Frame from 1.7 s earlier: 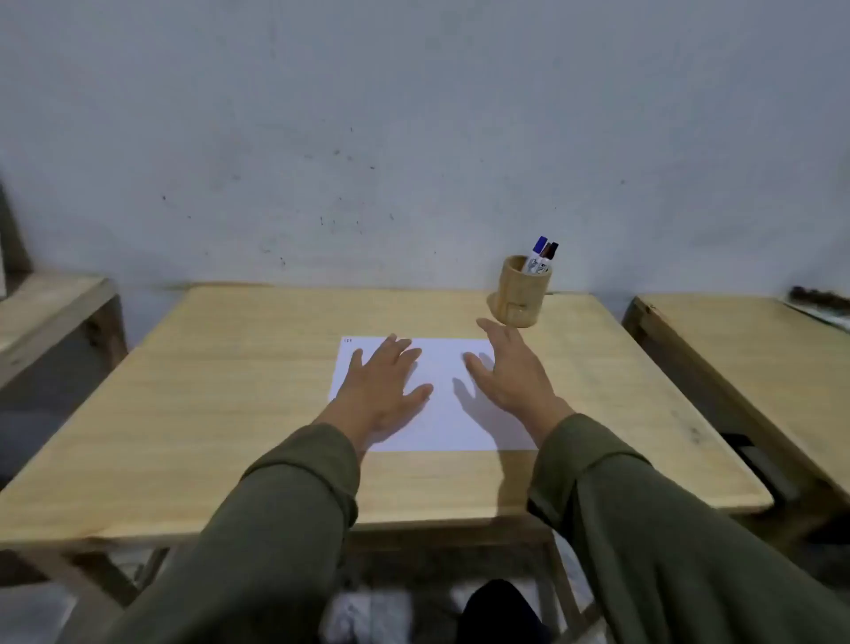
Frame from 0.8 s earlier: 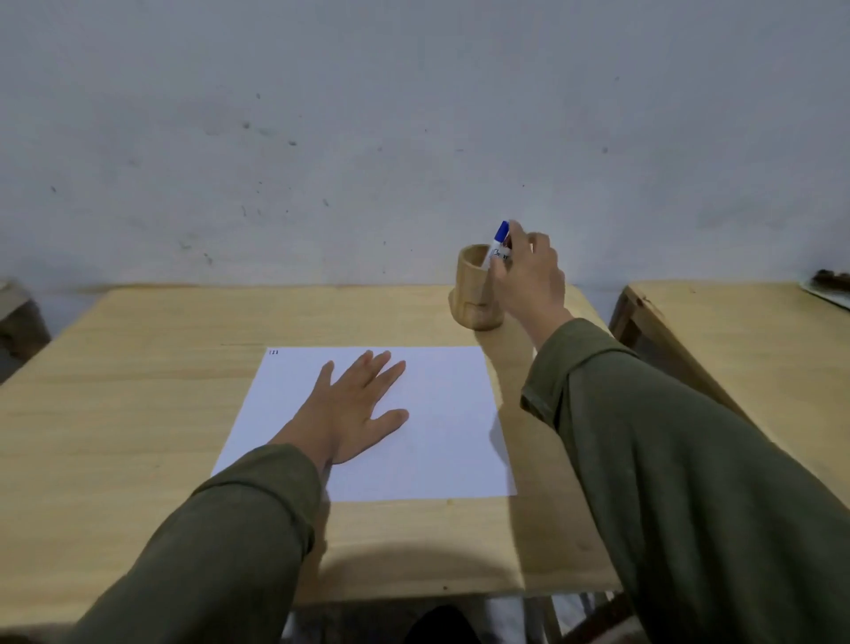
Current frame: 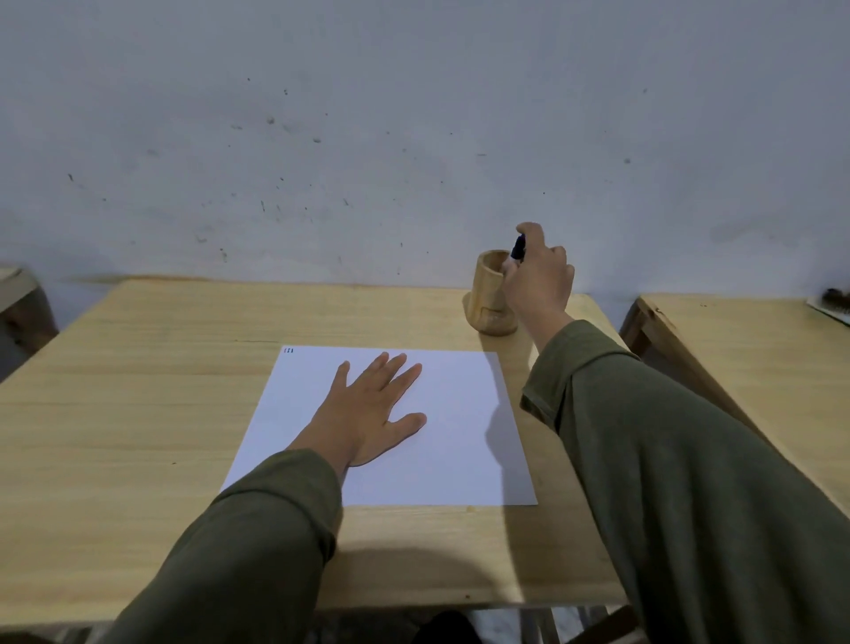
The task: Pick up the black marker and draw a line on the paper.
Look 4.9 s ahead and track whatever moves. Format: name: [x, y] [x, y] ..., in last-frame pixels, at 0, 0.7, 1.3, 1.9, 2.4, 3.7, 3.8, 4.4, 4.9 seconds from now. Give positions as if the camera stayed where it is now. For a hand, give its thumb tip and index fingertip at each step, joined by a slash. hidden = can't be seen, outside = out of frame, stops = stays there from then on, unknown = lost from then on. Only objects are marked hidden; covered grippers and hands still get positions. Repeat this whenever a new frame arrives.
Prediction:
black marker: [514, 258] [422, 299] [340, 359] [352, 359] [341, 332] [335, 312] [332, 312] [320, 317] [317, 319]
black marker cap: [519, 246] [449, 243] [334, 287] [320, 317] [325, 312] [245, 362] stops
left hand: [421, 411]/[416, 361] [406, 308]/[399, 279] [326, 320]/[326, 302] [315, 319]/[330, 310] [309, 303]/[321, 311] [268, 375]/[233, 330] [274, 382]/[233, 332] [277, 381]/[225, 329] [278, 381]/[226, 328]
right hand: [517, 259]/[522, 228] [436, 259]/[465, 216] [337, 312]/[344, 306] [343, 335]/[348, 339] [353, 328]/[361, 326] [326, 313]/[318, 312] [323, 315]/[318, 317] [314, 321]/[316, 340] [310, 324]/[315, 343]

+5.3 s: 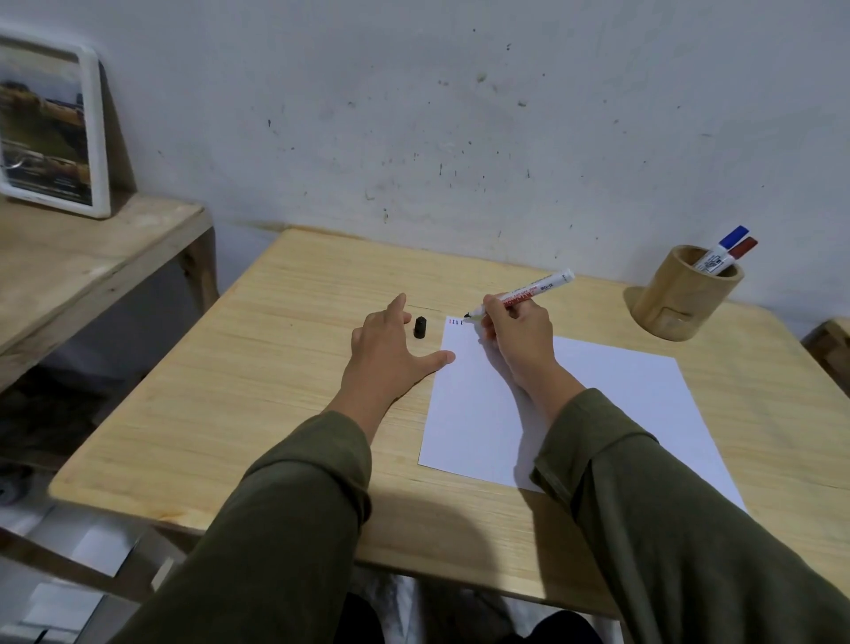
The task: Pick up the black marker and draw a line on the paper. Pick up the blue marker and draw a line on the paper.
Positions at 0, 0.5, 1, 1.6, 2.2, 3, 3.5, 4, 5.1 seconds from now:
black marker: [521, 295] [552, 293] [592, 294] [659, 284] [661, 277] [530, 283] [694, 294] [817, 237] [728, 260]
black marker cap: [420, 327] [420, 327] [447, 297] [540, 277] [557, 281] [485, 218] [712, 227] outside [738, 248]
left hand: [452, 350]/[400, 289] [448, 348]/[414, 297] [434, 295]/[444, 289] [526, 276]/[535, 268] [549, 279]/[551, 280] [474, 213]/[489, 195] [606, 296]/[595, 279] [590, 372]/[578, 337] [601, 380]/[581, 337]
right hand: [490, 297]/[484, 313] [516, 284]/[510, 298] [541, 279]/[535, 292] [593, 263]/[586, 276] [587, 264]/[584, 280] [548, 312]/[545, 307] [659, 317]/[662, 295] [783, 231]/[790, 239] [727, 260]/[723, 266]

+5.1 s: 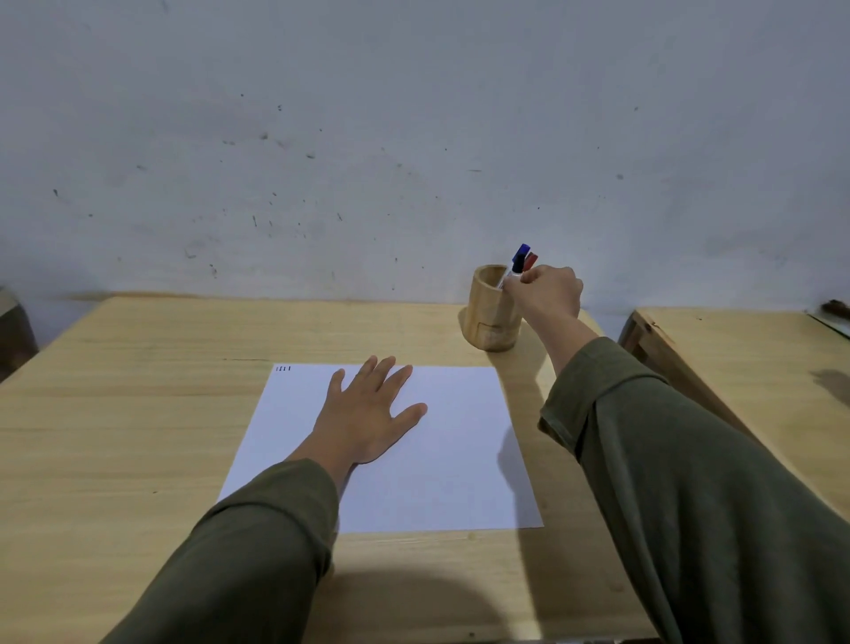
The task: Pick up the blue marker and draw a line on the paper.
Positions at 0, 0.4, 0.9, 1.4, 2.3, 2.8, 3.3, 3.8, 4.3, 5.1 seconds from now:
blue marker: [515, 262] [515, 262] [515, 262] [515, 262] [500, 268] [508, 198] [397, 329] [369, 404] [347, 386] [336, 356]
blue marker cap: [522, 250] [522, 250] [522, 250] [522, 250] [507, 251] [531, 148] [406, 261] [310, 349] [291, 343] [197, 368]
left hand: [418, 403]/[406, 363] [418, 401]/[406, 361] [418, 401]/[406, 362] [446, 336]/[431, 300] [491, 305]/[479, 262] [443, 314]/[423, 269] [351, 450]/[334, 386] [298, 347]/[319, 330] [281, 337]/[297, 329] [208, 362]/[219, 355]
right hand: [514, 274]/[519, 279] [524, 274]/[530, 273] [523, 271]/[542, 262] [518, 266]/[538, 254] [499, 250]/[505, 251] [524, 152]/[528, 151] [402, 261]/[393, 262] [320, 352]/[349, 349] [327, 367]/[322, 375] [317, 346]/[317, 340]

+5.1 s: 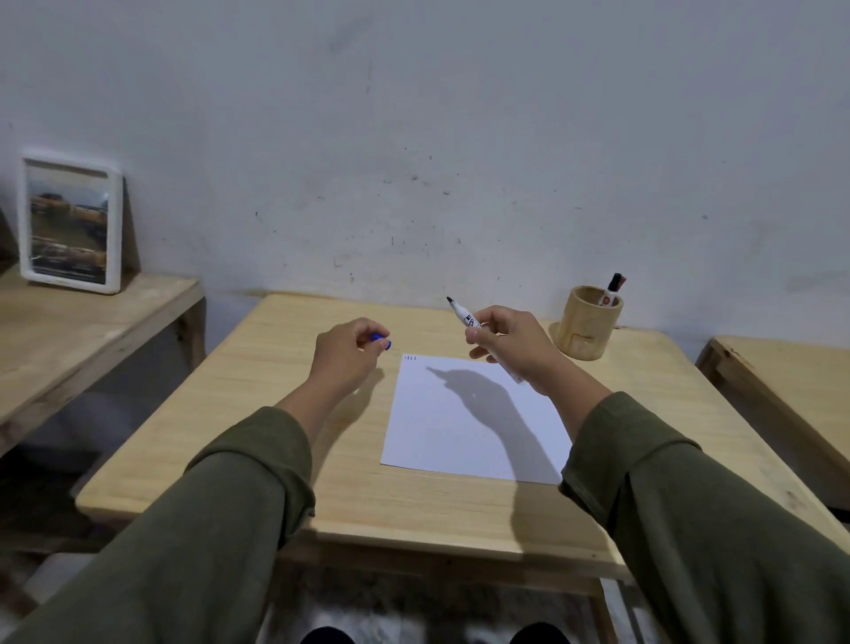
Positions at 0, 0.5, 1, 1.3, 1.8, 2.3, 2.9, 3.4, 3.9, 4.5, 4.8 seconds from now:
blue marker: [485, 340] [469, 345] [481, 327] [459, 326] [453, 329] [456, 328] [472, 318] [513, 291] [545, 279] stops
blue marker cap: [380, 341] [376, 369] [379, 377] [379, 377] [379, 377] [379, 377] [376, 373] [414, 288] [466, 286] [481, 286] [481, 295]
left hand: [383, 339]/[389, 335] [380, 373]/[385, 359] [412, 383]/[405, 357] [412, 383]/[405, 370] [412, 383]/[404, 370] [411, 384]/[404, 371] [384, 371]/[388, 359] [406, 293]/[413, 283] [456, 290]/[460, 282] [472, 290]/[473, 285] [470, 301]/[476, 296]
right hand: [467, 333]/[466, 328] [456, 329]/[453, 307] [451, 328]/[449, 322] [437, 328]/[433, 343] [435, 331]/[433, 346] [437, 332]/[435, 347] [451, 316]/[448, 326] [485, 284]/[480, 292] [512, 272]/[501, 281] [498, 272]/[496, 280] [496, 281]/[496, 287]

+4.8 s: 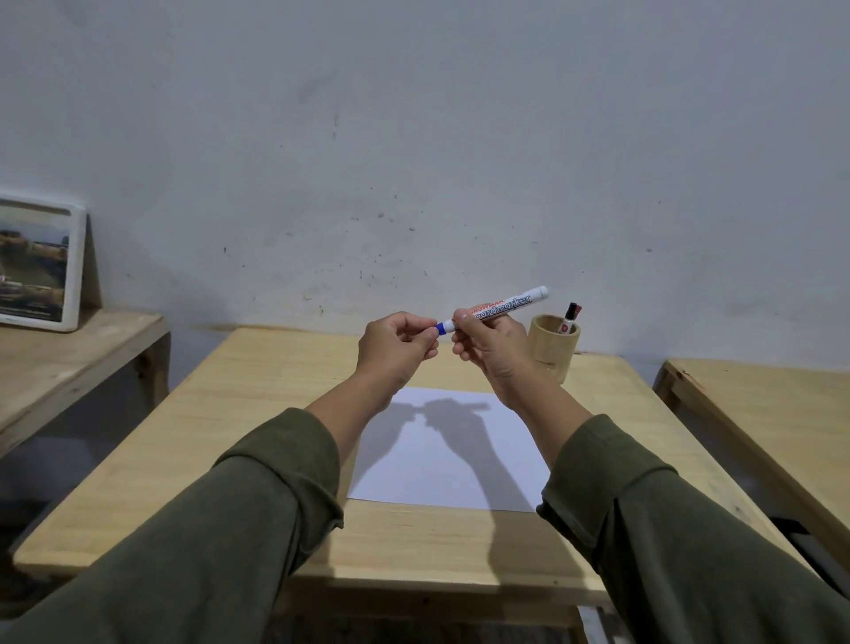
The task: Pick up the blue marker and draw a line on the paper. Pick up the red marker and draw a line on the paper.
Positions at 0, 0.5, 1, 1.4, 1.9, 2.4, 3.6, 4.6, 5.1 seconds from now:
blue marker: [493, 311] [446, 318] [494, 329] [575, 291] [555, 304] [567, 324] stops
red marker: hidden hidden hidden hidden hidden hidden [570, 303] [516, 289] [448, 345]
blue marker cap: [440, 328] [399, 311] [498, 282] [600, 263] [566, 279] [572, 313] stops
red marker cap: hidden hidden hidden hidden hidden hidden hidden [532, 249] [464, 299]
left hand: [431, 333]/[437, 328] [390, 314]/[402, 305] [492, 284]/[499, 266] [504, 371]/[492, 351] [505, 393]/[482, 363] [507, 393]/[483, 363] [540, 341]/[538, 314] [514, 303]/[509, 301] [450, 361]/[445, 362]
right hand: [455, 314]/[456, 319] [459, 319]/[456, 317] [484, 333]/[489, 338] [562, 294]/[571, 286] [544, 304]/[553, 306] [542, 317]/[552, 322] [574, 308]/[565, 305] [532, 245]/[534, 231] [455, 328]/[455, 327]

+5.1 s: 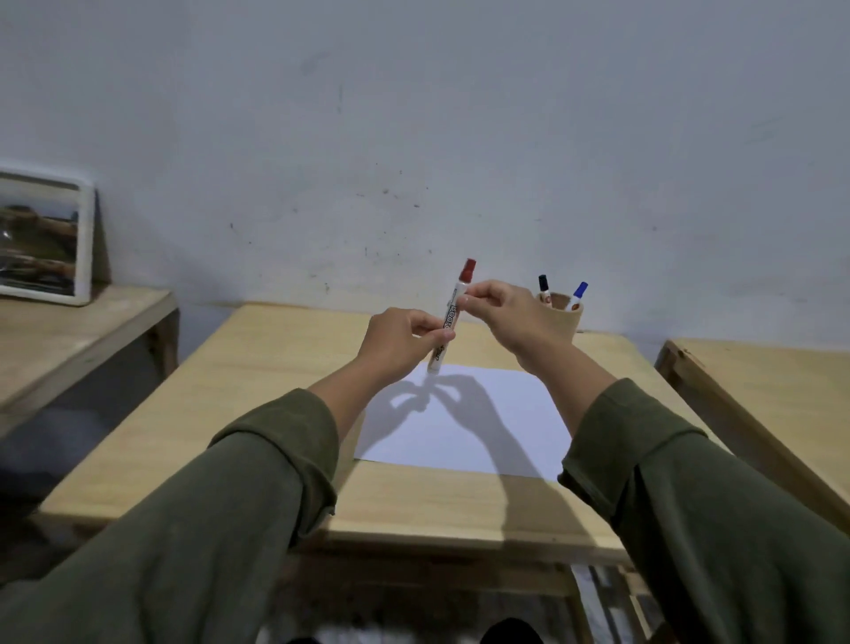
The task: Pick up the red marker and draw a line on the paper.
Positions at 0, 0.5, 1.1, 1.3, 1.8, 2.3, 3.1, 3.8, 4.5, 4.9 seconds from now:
red marker: [452, 316] [423, 348] [413, 304] [432, 304] [478, 291] [470, 314] [458, 327] [439, 341] stops
red marker cap: [467, 271] [389, 296] [363, 306] [382, 315] [347, 326] [327, 357] [337, 360] [345, 362] stops
left hand: [454, 331]/[448, 333] [393, 303]/[402, 288] [366, 301]/[366, 305] [385, 312]/[384, 315] [339, 316]/[352, 327] [334, 361]/[339, 361] [390, 390]/[385, 375] stops
right hand: [459, 299]/[459, 299] [407, 323]/[404, 325] [435, 303]/[442, 307] [429, 300]/[429, 304] [467, 288]/[466, 291] [462, 310]/[460, 315] [449, 320]/[446, 325] [420, 345]/[422, 359] [418, 346]/[417, 360] [423, 342]/[421, 355]

